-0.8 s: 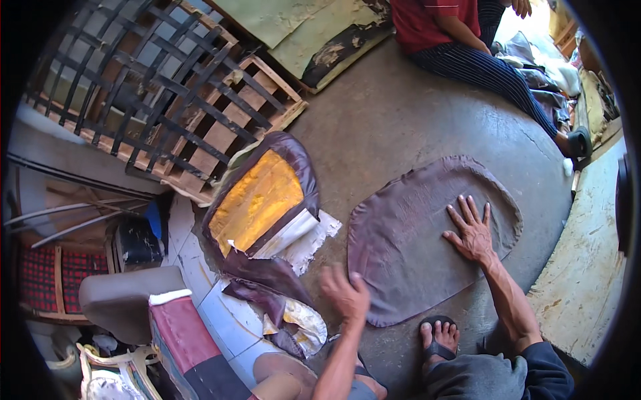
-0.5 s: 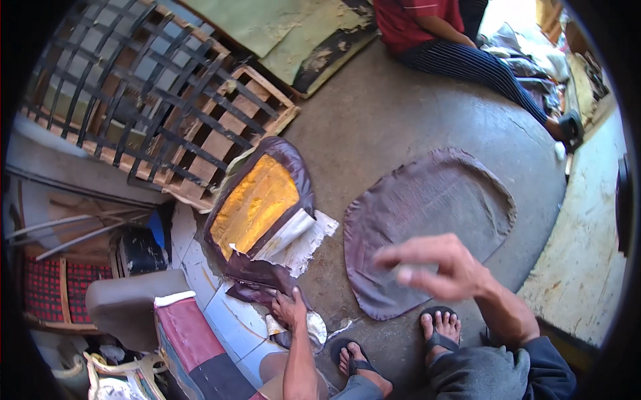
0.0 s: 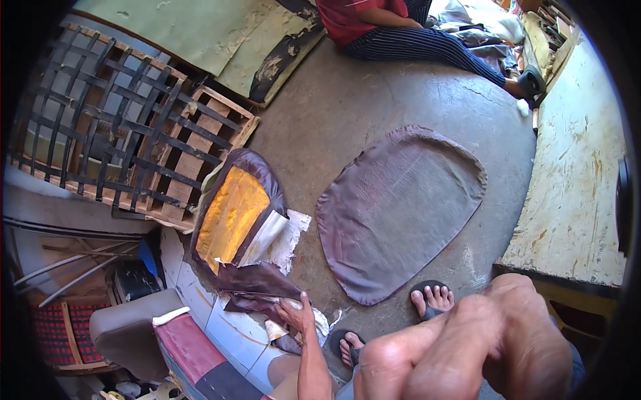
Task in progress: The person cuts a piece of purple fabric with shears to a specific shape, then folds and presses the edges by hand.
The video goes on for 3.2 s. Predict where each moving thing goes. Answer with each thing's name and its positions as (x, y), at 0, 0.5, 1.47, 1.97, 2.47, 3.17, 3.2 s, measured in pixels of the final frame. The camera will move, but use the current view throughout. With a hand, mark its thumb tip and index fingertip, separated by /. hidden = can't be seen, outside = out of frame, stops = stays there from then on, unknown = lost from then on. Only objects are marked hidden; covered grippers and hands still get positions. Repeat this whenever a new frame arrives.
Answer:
yellow foam cushion with torn purple cover: (236, 218) (236, 218) (322, 172) (532, 45) (502, 37) hidden hidden
torn maroon upholstery scrap: (266, 295) (266, 292) (313, 318) (286, 271) (327, 264) (517, 113) (530, 112)
left hand: (302, 292)/(278, 297) (300, 290)/(281, 288) (302, 246)/(298, 221) (325, 300)/(295, 286) (385, 290)/(380, 280) (411, 261)/(401, 235) (390, 252)/(377, 231)

